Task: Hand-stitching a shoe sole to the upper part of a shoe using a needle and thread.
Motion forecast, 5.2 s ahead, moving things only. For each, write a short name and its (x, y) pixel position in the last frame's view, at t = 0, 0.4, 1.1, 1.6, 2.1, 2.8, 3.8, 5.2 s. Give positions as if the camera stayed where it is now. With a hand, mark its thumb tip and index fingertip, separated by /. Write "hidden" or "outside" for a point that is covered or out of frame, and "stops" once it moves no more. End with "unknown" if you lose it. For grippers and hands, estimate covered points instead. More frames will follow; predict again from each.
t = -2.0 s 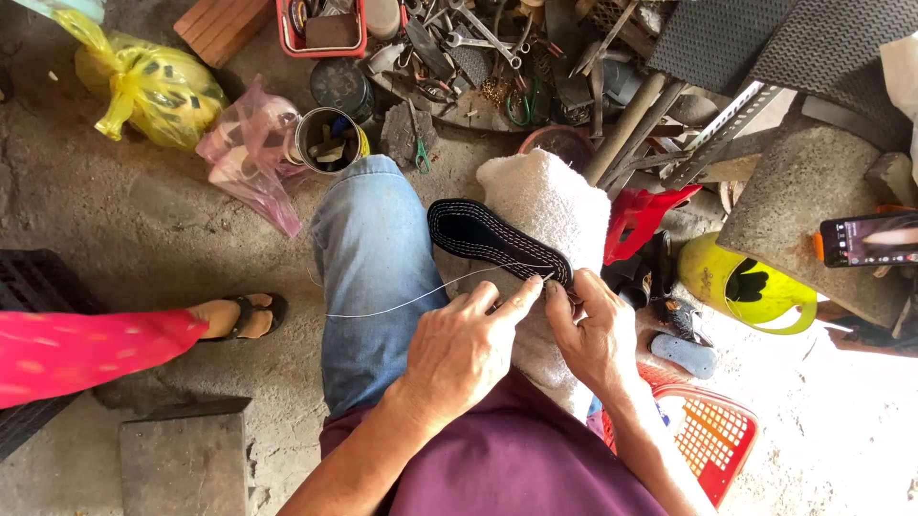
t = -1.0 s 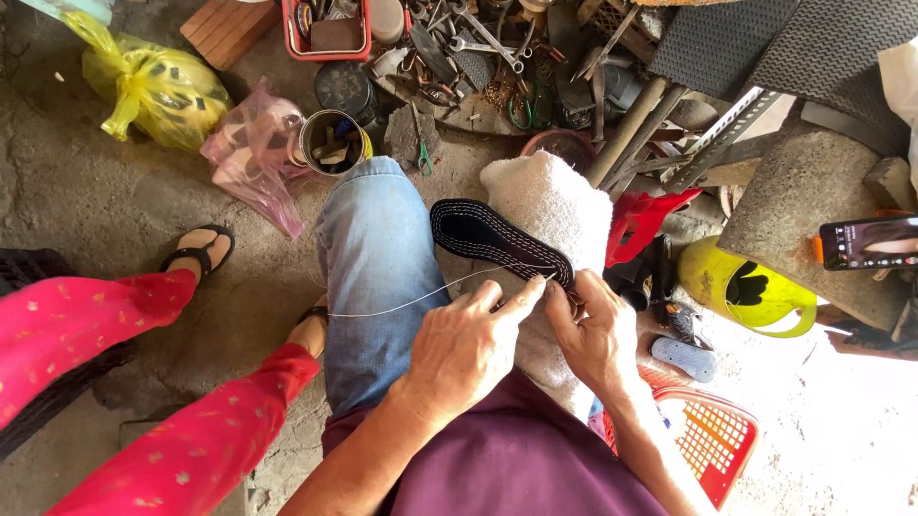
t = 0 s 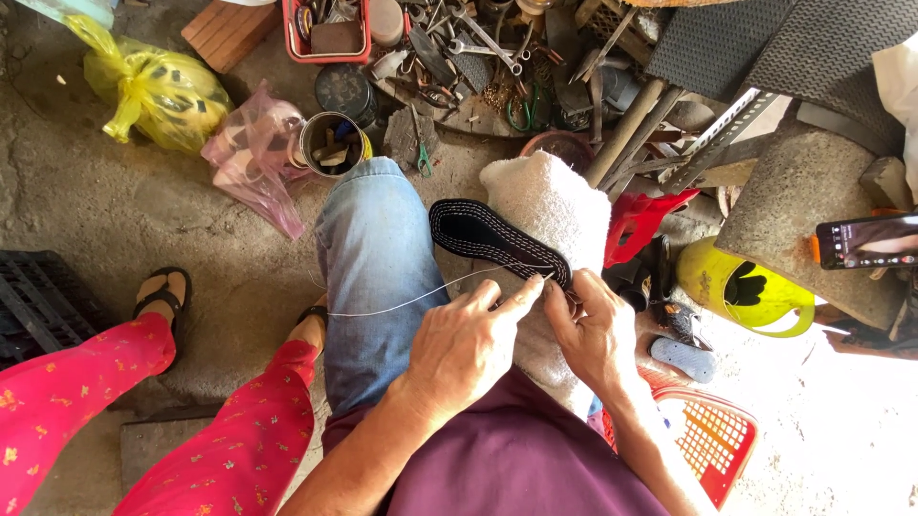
black stitched shoe sole: (498, 241) (498, 241) (500, 243) (508, 253) (498, 273) (482, 251) (465, 261) (487, 251)
stitching awl needle: (546, 277) (548, 279) (545, 282) (522, 286) (499, 291) hidden hidden (490, 287)
white sewing thread: (438, 290) (439, 290) (442, 288) (396, 304) (544, 290) (534, 313) (470, 277) (393, 315)
left hand: (503, 320)/(541, 279) (503, 322)/(540, 281) (504, 321)/(540, 284) (487, 323)/(530, 281) (469, 310)/(493, 295) (471, 280)/(477, 269) (456, 289)/(418, 304) (486, 322)/(476, 334)
right hand: (555, 288)/(563, 304) (556, 290)/(562, 305) (552, 293)/(565, 313) (533, 293)/(546, 316) (590, 277)/(582, 280) (564, 326)/(544, 324) (510, 293)/(507, 249) (508, 269)/(504, 258)

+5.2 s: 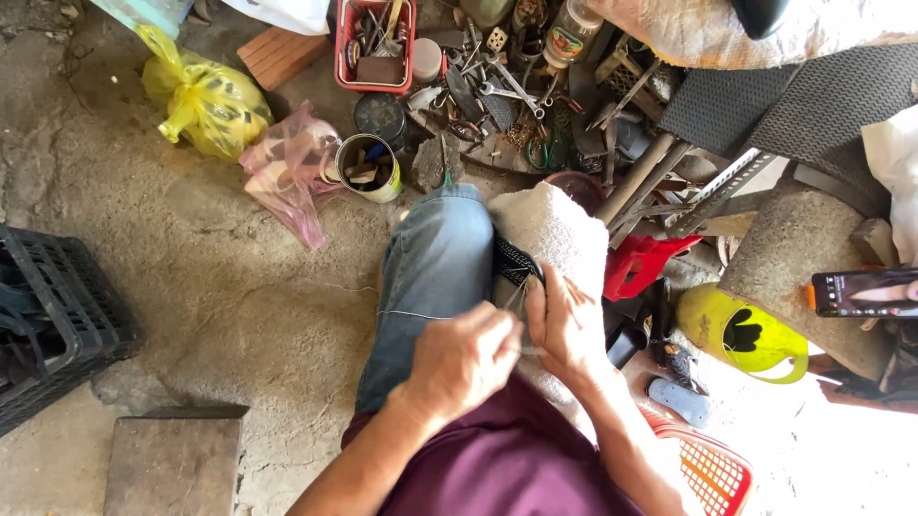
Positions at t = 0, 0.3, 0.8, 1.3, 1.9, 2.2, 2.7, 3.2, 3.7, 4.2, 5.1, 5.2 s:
black stitched shoe sole: (515, 264) (523, 289) (551, 285) (530, 292) (537, 298) (537, 292) (534, 291) (548, 284) (538, 281) (538, 278) (525, 277) (513, 279)
stitching awl needle: (516, 297) (537, 304) (557, 297) (143, 356) (563, 311) (556, 345) (564, 332) (552, 289) (571, 285) (564, 282) hidden hidden
white sewing thread: (423, 315) (399, 314) (418, 311) (350, 323) (436, 307) (436, 303) (434, 302) (422, 299) (435, 300) (418, 301) (568, 278) (558, 264)
left hand: (510, 328)/(500, 339) (526, 306)/(508, 319) (540, 316)/(537, 316) (128, 332)/(114, 373) (539, 330)/(560, 314) (551, 326)/(576, 307) (557, 313)/(584, 294) (519, 311)/(540, 288) (530, 321)/(565, 288) (520, 318)/(559, 289) (493, 285)/(528, 273) (480, 283)/(511, 274)
right hand: (533, 282)/(528, 273) (560, 303)/(547, 300) (582, 289)/(559, 294) (582, 286)/(586, 320) (642, 296)/(632, 311) (704, 301)/(691, 323) (570, 329)/(578, 318) (587, 301)/(585, 309) (583, 298)/(579, 308) (572, 295)/(577, 300) (611, 278)/(604, 269) (639, 266)/(645, 260)

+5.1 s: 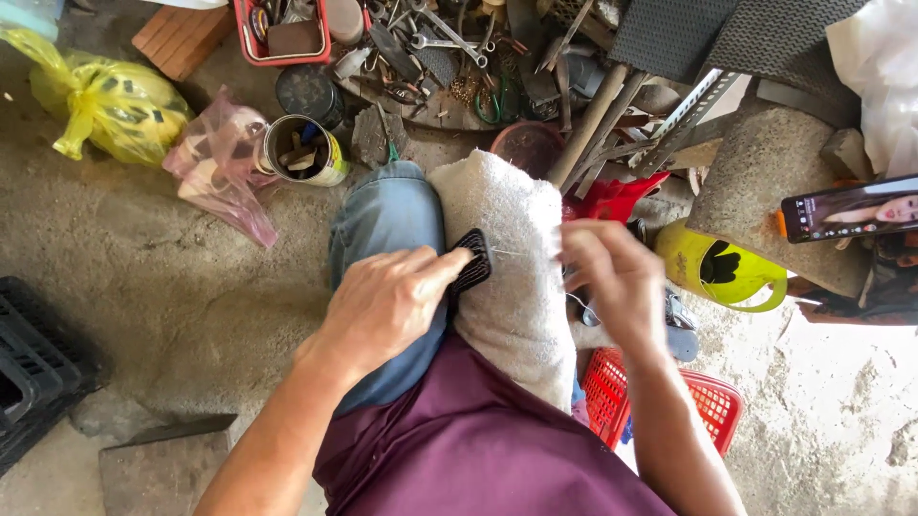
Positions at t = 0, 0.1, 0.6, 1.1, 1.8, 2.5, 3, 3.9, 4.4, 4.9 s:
black stitched shoe sole: (470, 262) (458, 266) (456, 265) (452, 269) (445, 272) (451, 264) (465, 257) (469, 259) (455, 255) (460, 245)
stitching awl needle: hidden hidden hidden (333, 296) (377, 297) (419, 299) (328, 343) (150, 429) (318, 360) (473, 296)
white sewing thread: (519, 254) (508, 240) (485, 284) (478, 276) (453, 268) (431, 261) (448, 278) (334, 298) (400, 271) (350, 286)
left hand: (436, 277)/(472, 257) (422, 276)/(455, 261) (443, 264)/(444, 269) (435, 263)/(444, 269) (453, 275)/(409, 287) (414, 284)/(401, 306) (446, 295)/(438, 313) (116, 380)/(133, 419) (320, 279)/(312, 256) (459, 279)/(474, 257)
right hand: (564, 248)/(556, 238) (593, 230)/(598, 223) (504, 291)/(496, 263) (511, 287)/(498, 285) (488, 275)/(444, 253) (565, 295)/(564, 315) (477, 265)/(486, 256) (506, 258)/(516, 256) (508, 248)/(506, 209) (505, 270)/(499, 237)

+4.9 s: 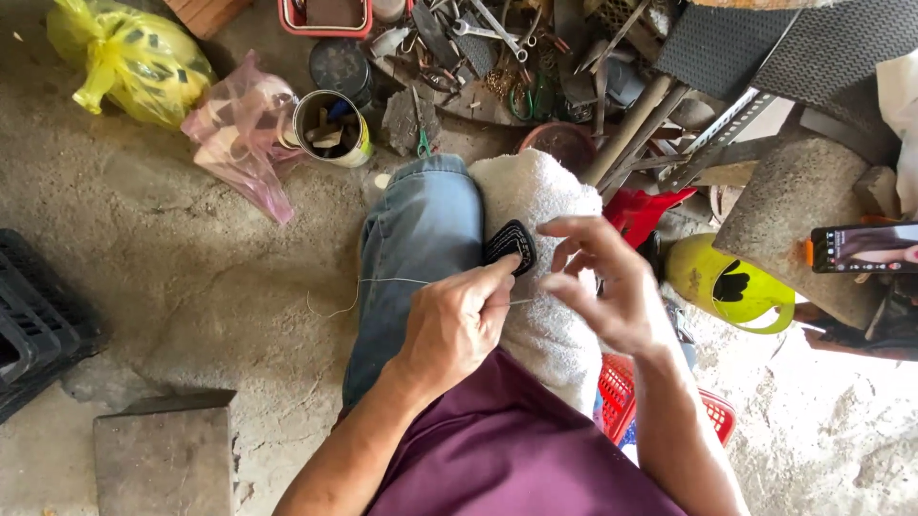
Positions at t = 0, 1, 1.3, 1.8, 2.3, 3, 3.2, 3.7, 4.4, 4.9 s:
black stitched shoe sole: (511, 248) (543, 298) (556, 298) (555, 297) (550, 301) (544, 318) (512, 341) (500, 359) (505, 314) (504, 300)
stitching awl needle: (519, 301) (557, 255) (579, 242) (582, 240) (581, 237) hidden hidden hidden (373, 263) (376, 221)
white sewing thread: (394, 280) (445, 248) (458, 242) (461, 243) (417, 253) (395, 269) (572, 255) (537, 332) (522, 235) (475, 272)
left hand: (506, 282)/(523, 262) (508, 292)/(541, 250) (522, 282)/(568, 239) (515, 281)/(570, 235) (528, 268)/(572, 235) (534, 257)/(569, 249) (478, 276)/(495, 273) (462, 299)/(475, 302) (474, 240)/(489, 237) (502, 212)/(473, 221)
right hand: (556, 278)/(550, 243) (585, 243)/(596, 273) (582, 256)/(589, 274) (582, 255)/(591, 273) (583, 255)/(610, 282) (588, 274)/(601, 267) (657, 249)/(668, 253) (576, 368)/(568, 367) (528, 254)/(525, 218) (549, 223)/(511, 187)

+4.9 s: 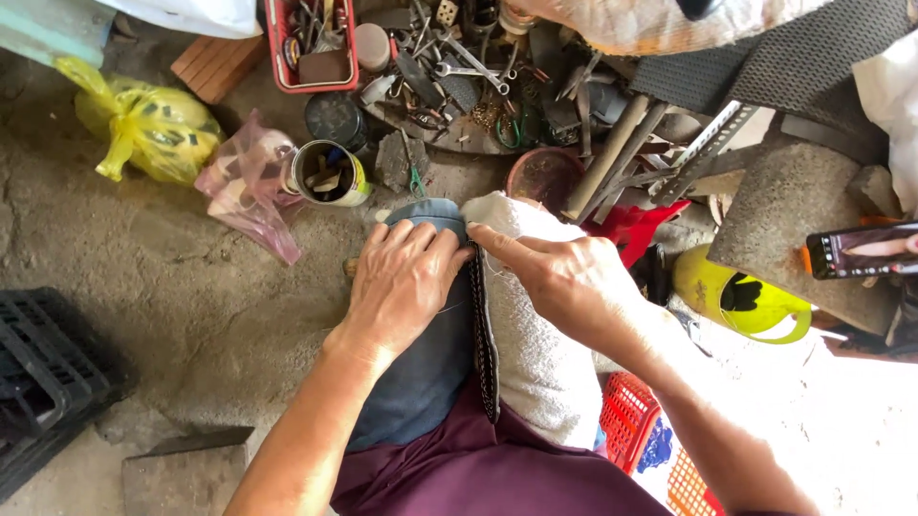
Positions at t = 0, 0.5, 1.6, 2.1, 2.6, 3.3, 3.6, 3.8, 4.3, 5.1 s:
black stitched shoe sole: (485, 333) (490, 347) (549, 381) (499, 356) (515, 353) (495, 360) (510, 362) (516, 362) (523, 354) (537, 358)
stitching awl needle: (351, 268) (354, 282) (504, 318) (71, 417) (109, 389) (465, 324) (490, 318) (493, 301) (500, 293) hidden
white sewing thread: (449, 308) (420, 271) (517, 306) (354, 338) (373, 319) (359, 304) (355, 309) (362, 306) (369, 307) (363, 347)
left hand: (470, 250)/(445, 260) (397, 288)/(342, 302) (500, 306)/(489, 279) (205, 394)/(226, 382) (136, 391)/(136, 406) (452, 315)/(463, 303) (467, 316)/(484, 302) (480, 313)/(494, 295) (494, 300)/(509, 289) (503, 325)/(501, 349)
right hand: (514, 259)/(475, 227) (514, 257)/(481, 240) (564, 369)/(590, 303) (501, 344)/(515, 285) (650, 274)/(653, 274) (477, 312)/(481, 268) (520, 317)/(513, 306) (557, 338)/(556, 344) (605, 295)/(592, 317) (581, 342)/(583, 309)

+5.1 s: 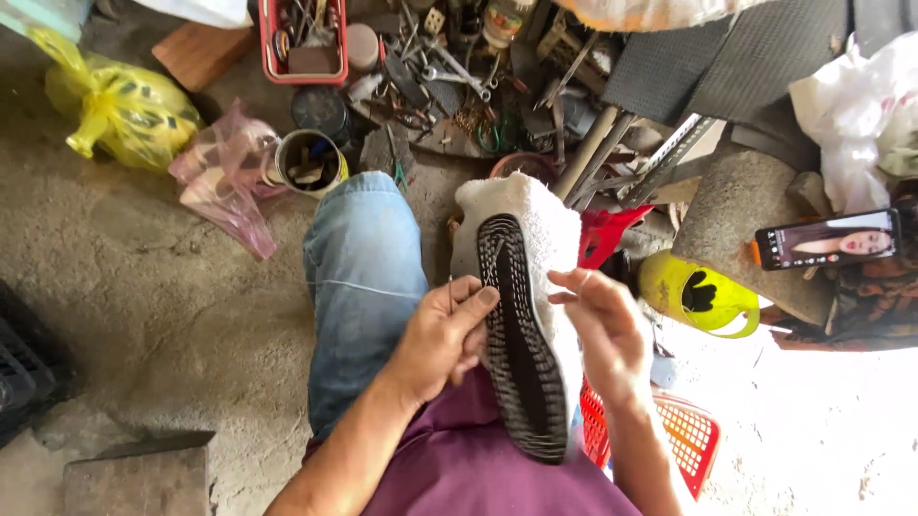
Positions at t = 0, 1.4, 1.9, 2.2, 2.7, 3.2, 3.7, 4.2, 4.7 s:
black stitched shoe sole: (519, 338) (620, 327) (622, 330) (583, 366) (517, 379) (538, 364) (474, 399) (461, 385) (470, 375)
stitching awl needle: hidden (548, 262) (546, 261) (538, 265) (523, 263) (500, 277) (476, 291) (348, 292) (347, 304)
white sewing thread: (370, 288) (463, 249) (463, 249) (463, 249) (463, 249) (486, 261) (507, 272) (527, 241) (491, 284)
left hand: (495, 290)/(493, 313) (510, 301)/(538, 263) (509, 301)/(538, 265) (508, 293)/(529, 265) (489, 281)/(516, 264) (498, 273)/(529, 263) (435, 302)/(453, 296) (437, 292)/(458, 293) (440, 289)/(462, 283)
right hand: (567, 306)/(568, 276) (613, 308)/(602, 283) (606, 312)/(626, 285) (566, 327)/(579, 297) (539, 339)/(536, 297) (545, 335)/(547, 291) (551, 332)/(554, 313) (540, 418)/(532, 397) (524, 327)/(518, 323)

